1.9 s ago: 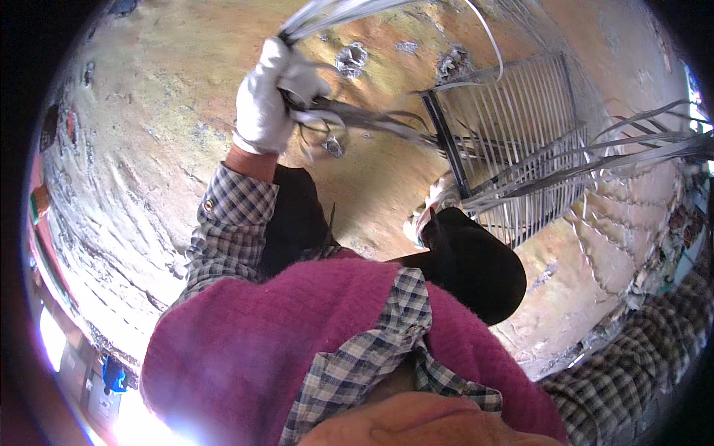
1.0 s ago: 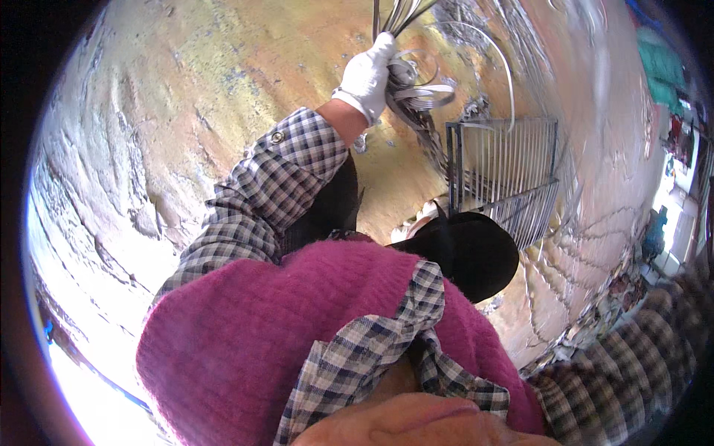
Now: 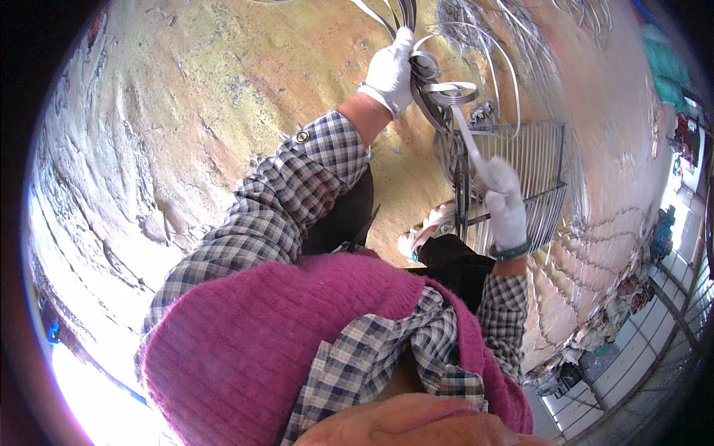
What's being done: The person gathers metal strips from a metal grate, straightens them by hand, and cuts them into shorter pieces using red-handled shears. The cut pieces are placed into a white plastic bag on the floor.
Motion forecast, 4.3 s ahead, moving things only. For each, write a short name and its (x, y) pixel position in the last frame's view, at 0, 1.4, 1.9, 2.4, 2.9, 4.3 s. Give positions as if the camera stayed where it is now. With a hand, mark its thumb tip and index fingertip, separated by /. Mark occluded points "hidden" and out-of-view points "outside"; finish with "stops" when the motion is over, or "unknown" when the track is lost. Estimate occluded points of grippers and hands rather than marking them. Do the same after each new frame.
bundle of long gray strips: (424, 72) (582, 110) (600, 134) (541, 234) (559, 267) outside
metal grate: (513, 184) (513, 184) (513, 184) (511, 180) (529, 198) (520, 171)
left hand: (404, 29)/(423, 53) (428, 114)/(440, 109) (545, 154)/(555, 133) (474, 124)/(469, 110) (495, 156)/(486, 153) outside
right hand: (493, 188)/(490, 163) (645, 80)/(628, 97) (674, 141)/(652, 150) (580, 222)/(565, 233) (570, 264)/(560, 277) outside

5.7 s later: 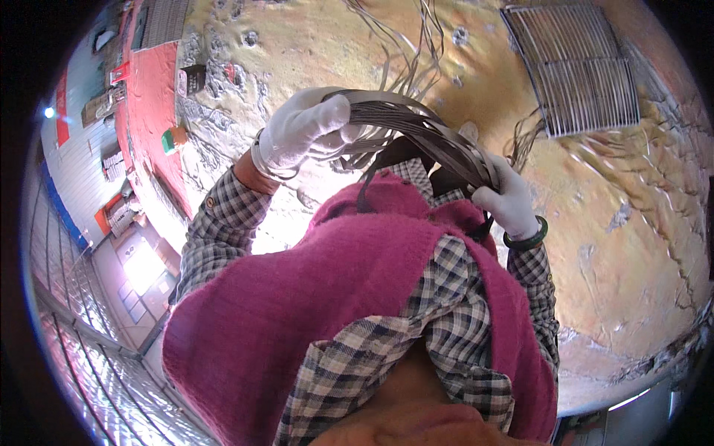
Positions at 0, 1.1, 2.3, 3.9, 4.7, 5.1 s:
bundle of long gray strips: (407, 117) (359, 186) (198, 175) (112, 33) outside outside
left hand: (341, 102)/(359, 130) (300, 198)/(303, 204) (192, 190)/(210, 159) (110, 36)/(116, 37) outside outside
right hand: (469, 193)/(465, 164) (465, 293)/(479, 286) (186, 192)/(208, 163) (106, 35)/(116, 31) outside outside

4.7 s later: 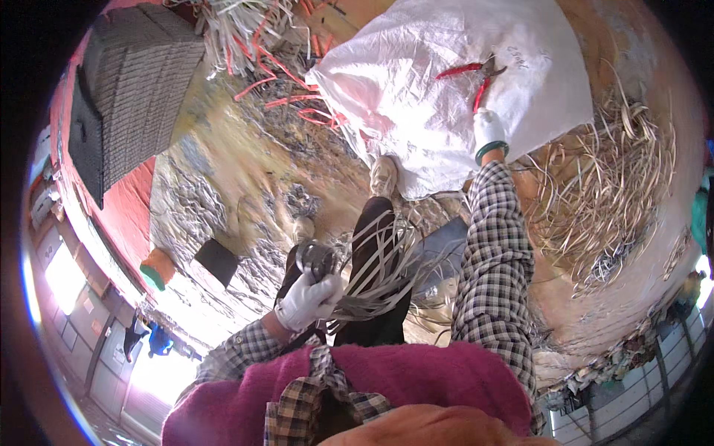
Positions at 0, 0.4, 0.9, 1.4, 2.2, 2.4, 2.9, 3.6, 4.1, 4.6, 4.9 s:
bundle of long gray strips: (318, 262) (325, 222) (374, 205) (355, 413) (338, 444) (324, 440) (312, 435) (301, 431) (304, 426) (298, 431) (304, 444)
red-handled shears: (482, 72) (481, 73) (537, 275) outside outside outside outside outside stops
left hand: (333, 293)/(327, 297) (342, 233)/(338, 258) (393, 239)/(377, 253) (361, 428)/(340, 405) outside/(336, 440) (314, 442)/(323, 437) (302, 435)/(311, 434) (293, 430)/(300, 430) (297, 425)/(305, 424) (287, 432)/(294, 425) (296, 444)/(306, 442)
right hand: (477, 117)/(478, 117) (475, 93)/(483, 95) (518, 280)/(515, 272) outside/(350, 425) outside/(320, 444) outside/(308, 445) (281, 440)/(289, 438) (271, 439)/(275, 438) (272, 436)/(279, 435) (273, 445)/(280, 439) (274, 442)/(276, 440)

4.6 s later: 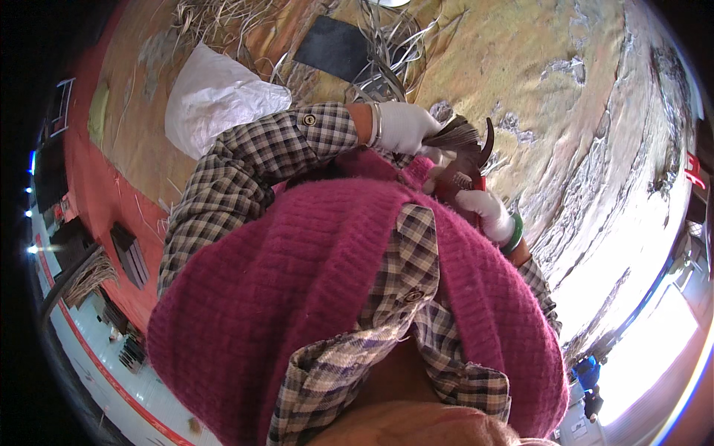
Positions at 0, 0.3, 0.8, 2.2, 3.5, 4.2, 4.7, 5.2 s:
bundle of long gray strips: (450, 136) (447, 117) (446, 115) (394, 45) (379, 38) (405, 85) (405, 120) (425, 156)
red-handled shears: (463, 176) (460, 163) (470, 158) (484, 143) (554, 115) (445, 119) (439, 152) (456, 182)
left hand: (439, 159)/(436, 146) (444, 136)/(451, 115) (430, 133)/(428, 113) (406, 63)/(396, 59) (386, 47)/(390, 51) (411, 105)/(403, 85) (390, 126)/(393, 115) (407, 170)/(409, 144)
right hand: (463, 197)/(438, 175) (445, 191)/(440, 186) (466, 178)/(441, 166) (487, 166)/(493, 146) (553, 156)/(524, 92) (458, 136)/(424, 121) (443, 178)/(418, 156) (462, 200)/(432, 187)

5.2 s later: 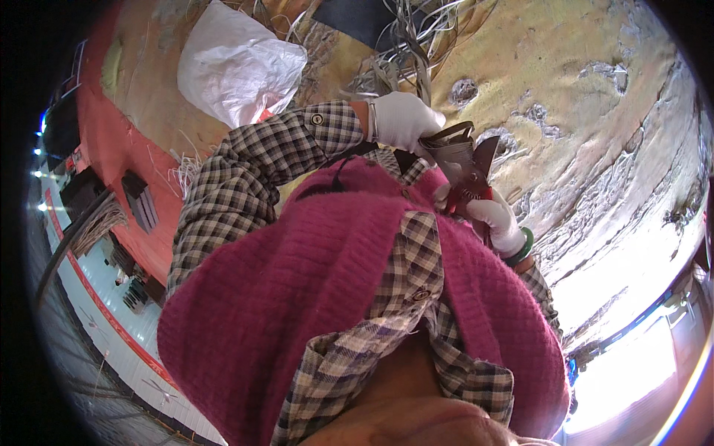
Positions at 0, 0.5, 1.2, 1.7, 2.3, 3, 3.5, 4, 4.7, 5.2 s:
bundle of long gray strips: (446, 145) (443, 132) (447, 153) (440, 80) (358, 17) (140, 96) (102, 198) (152, 162) (221, 166) (213, 122)
red-handled shears: (473, 184) (466, 179) (477, 179) (513, 161) (510, 85) hidden hidden (479, 92) stops
left hand: (426, 156)/(431, 129) (421, 128)/(430, 119) (421, 148)/(432, 134) (425, 99)/(423, 86) (393, 44)/(382, 34) (145, 86)/(165, 64) (52, 313)/(67, 288) (154, 347)/(155, 340) (219, 180)/(188, 161) (177, 211)/(161, 185)
right hand: (476, 205)/(448, 184) (453, 207)/(443, 196) (479, 206)/(449, 173) (516, 173)/(500, 143) (496, 74)/(521, 63) (189, 97)/(184, 58) (153, 152)/(147, 137) outside (221, 151)/(227, 147) (289, 27)/(279, 27)

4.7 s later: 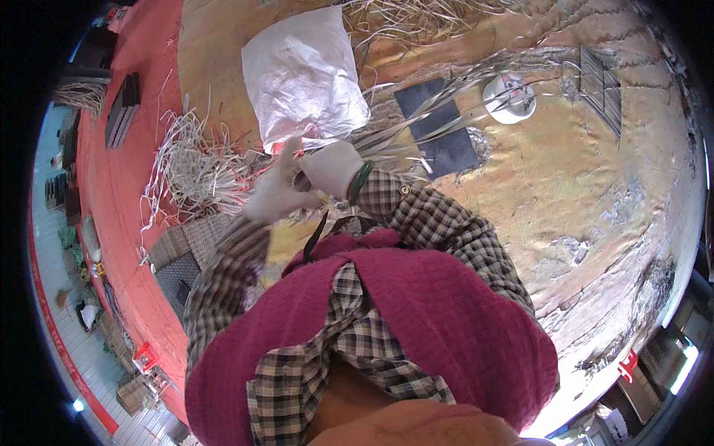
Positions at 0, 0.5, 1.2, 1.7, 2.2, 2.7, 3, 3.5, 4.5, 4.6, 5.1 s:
bundle of long gray strips: (307, 178) (360, 146) (318, 197) (376, 208) (364, 199) (392, 170) (378, 118) (396, 139) (390, 198) (391, 200) (404, 198)
red-handled shears: (473, 230) (473, 230) (473, 230) (473, 230) (473, 230) (473, 230) (473, 230) (473, 230) (473, 230) (473, 230) (468, 246)
left hand: (293, 190)/(276, 143) (249, 188)/(256, 145) (207, 300)/(199, 285) (386, 227)/(378, 168) (336, 231)/(341, 211) (377, 201)/(371, 194) (389, 158)/(387, 170) (400, 174)/(395, 186) (392, 205)/(386, 204) (392, 209)/(386, 209) (406, 206)/(401, 208)
right hand: (321, 167)/(325, 167) (453, 128)/(446, 120) (417, 153)/(412, 148) (375, 215)/(375, 209) (410, 185)/(408, 179) (438, 157)/(431, 137) (429, 168)/(428, 166) (389, 184)/(396, 206) (462, 235)/(468, 235) (467, 240)/(477, 237) (461, 245)/(463, 247)

